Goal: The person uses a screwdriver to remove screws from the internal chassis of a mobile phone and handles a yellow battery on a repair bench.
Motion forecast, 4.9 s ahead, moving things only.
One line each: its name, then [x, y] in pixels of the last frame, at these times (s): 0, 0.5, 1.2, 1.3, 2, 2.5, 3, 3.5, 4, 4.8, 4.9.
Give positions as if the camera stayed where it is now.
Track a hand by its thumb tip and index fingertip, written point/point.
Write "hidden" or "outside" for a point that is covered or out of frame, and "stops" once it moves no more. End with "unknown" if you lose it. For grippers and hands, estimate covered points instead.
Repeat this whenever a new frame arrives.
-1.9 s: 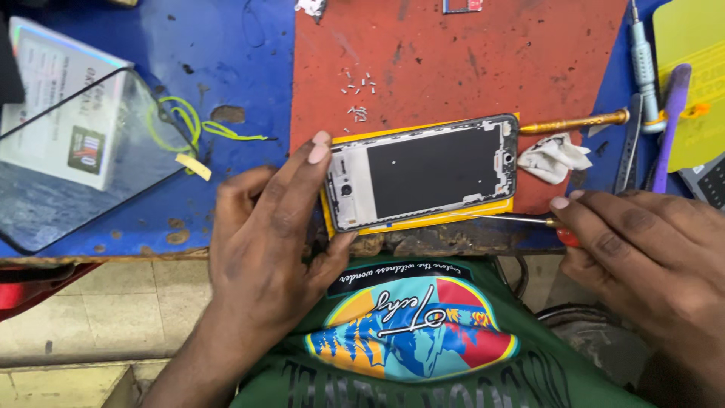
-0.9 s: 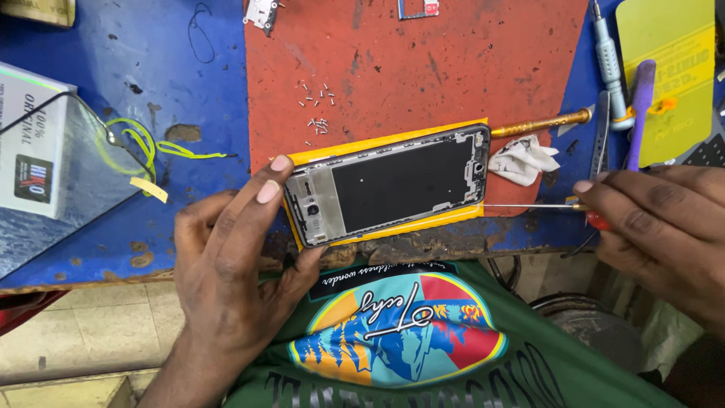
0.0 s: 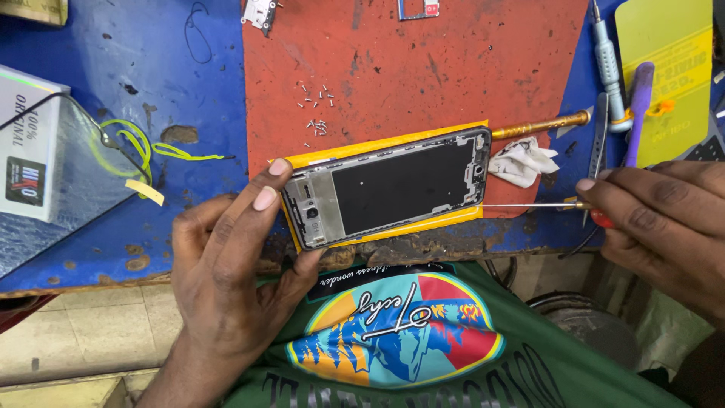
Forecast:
black and silver phone chassis: [386, 189] [388, 189] [388, 190] [388, 190] [393, 191] [394, 192] [396, 194] [391, 197] [393, 195] [400, 193] [406, 196]
red-handled screwdriver tool with long shaft: [594, 213] [585, 215] [552, 219] [549, 219] [557, 222] [522, 231] [574, 216] [617, 203] [609, 206] [588, 210] [592, 208]
left hand: [321, 241]/[265, 200] [322, 241]/[264, 203] [319, 242]/[260, 204] [320, 242]/[260, 204] [325, 243]/[268, 203] [323, 247]/[262, 203] [323, 253]/[258, 203] [328, 271]/[260, 200] [347, 267]/[283, 191] [383, 280]/[336, 215] [395, 301]/[344, 224]
right hand: [604, 222]/[585, 185] [606, 225]/[576, 185] [574, 222]/[544, 184] [573, 226]/[542, 185] [586, 228]/[555, 196] [548, 239]/[515, 196] [490, 267]/[459, 216] [596, 209]/[605, 169] [584, 220]/[623, 168] [561, 227]/[601, 172] [562, 221]/[602, 169]

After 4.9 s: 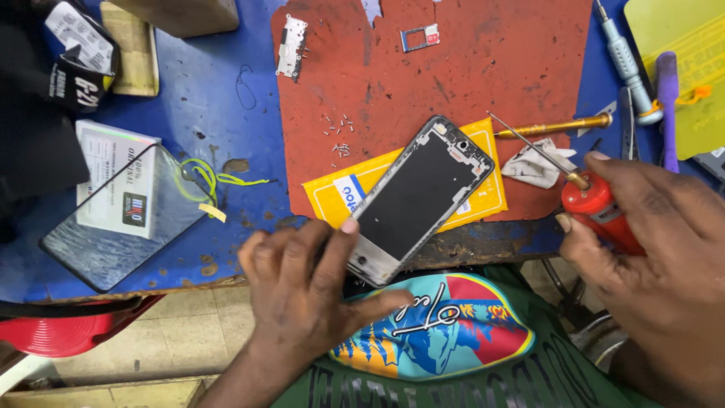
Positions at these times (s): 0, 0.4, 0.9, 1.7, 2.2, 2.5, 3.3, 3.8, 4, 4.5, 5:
red-handled screwdriver tool with long shaft: [591, 201] [544, 203] [525, 191] [525, 193] [523, 192] [521, 190] [523, 187] [548, 156] [568, 127] [579, 77] [570, 54]
left hand: [407, 296]/[349, 226] [447, 304]/[430, 218] [449, 288]/[434, 201] [446, 286]/[432, 201] [445, 288]/[430, 201] [445, 288]/[428, 202] [439, 286]/[426, 204] [436, 288]/[425, 206] [435, 290]/[424, 207] stops
right hand: [565, 215]/[594, 162] [529, 225]/[547, 170] [512, 217]/[530, 160] [517, 215]/[533, 157] [517, 211]/[529, 155] [516, 210]/[525, 155] [521, 209]/[528, 152] [562, 172]/[550, 110] [594, 143]/[560, 84] [592, 77]/[554, 53] [578, 67]/[541, 35]

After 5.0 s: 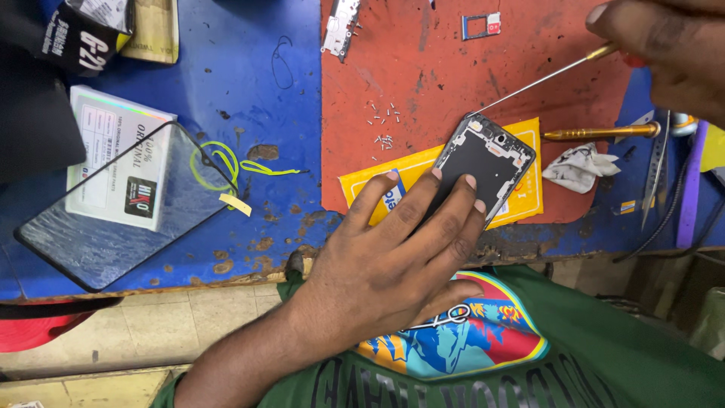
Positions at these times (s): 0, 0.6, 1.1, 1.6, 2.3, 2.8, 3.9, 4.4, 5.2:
red-handled screwdriver tool with long shaft: [629, 54] [654, 50] [630, 120] [631, 127] [627, 128] [624, 128] [613, 122] [629, 114] [659, 148]
right hand: [635, 68]/[601, 30] [637, 83]/[612, 29] [631, 135]/[619, 74] [636, 140]/[624, 85] [637, 141]/[623, 86] [636, 136]/[620, 82] [628, 138]/[606, 77] [631, 129]/[616, 68] [675, 161]/[669, 99]

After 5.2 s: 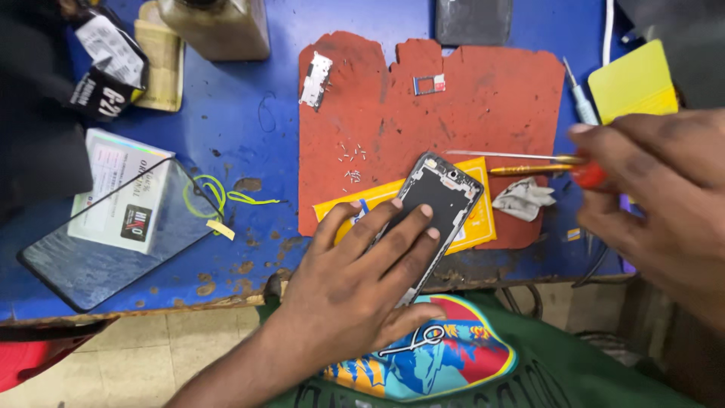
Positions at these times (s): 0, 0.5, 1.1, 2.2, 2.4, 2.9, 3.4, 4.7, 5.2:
black and silver phone chassis: [421, 229] [429, 232] [427, 223] [435, 233] [433, 237] stops
red-handled screwdriver tool with long shaft: [588, 171] [537, 274] [486, 254] [527, 232] [509, 229] [499, 227] stops
left hand: [440, 311]/[432, 233] [420, 160]/[450, 131] [388, 157]/[400, 154] [430, 279]/[431, 238] [426, 269]/[430, 221] [423, 265]/[426, 212] [414, 258]/[438, 182] [404, 262]/[446, 189] [403, 259]/[444, 184]
right hand: [604, 181]/[586, 131] [538, 293]/[508, 243] [484, 273]/[465, 229] [506, 245]/[526, 198] [501, 247]/[521, 201] [495, 242]/[511, 201] [494, 243]/[507, 198] [499, 246]/[508, 196] [499, 238]/[510, 196]

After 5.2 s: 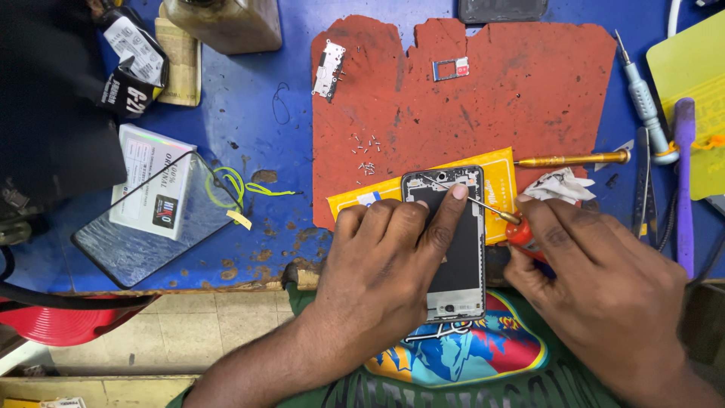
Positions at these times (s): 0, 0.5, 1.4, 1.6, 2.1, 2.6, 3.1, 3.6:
red-handled screwdriver tool with long shaft: [520, 232] [515, 228] [522, 208] [531, 205] [526, 199] [528, 207] [527, 209] [537, 212]
gold screwdriver: [573, 160] [573, 160] [577, 149] [578, 148] [575, 133] stops
crumpled white tissue: [558, 187] [558, 187] [561, 164] [566, 161] [560, 157] stops
left hand: [413, 263]/[456, 189] [417, 260]/[461, 192] [433, 267]/[442, 220] stops
right hand: [518, 247]/[531, 205] [516, 244]/[524, 196] [526, 232]/[526, 180] [535, 221]/[534, 175] [527, 217]/[530, 174] [529, 234]/[534, 175] [526, 234]/[527, 174] [536, 237]/[538, 179]

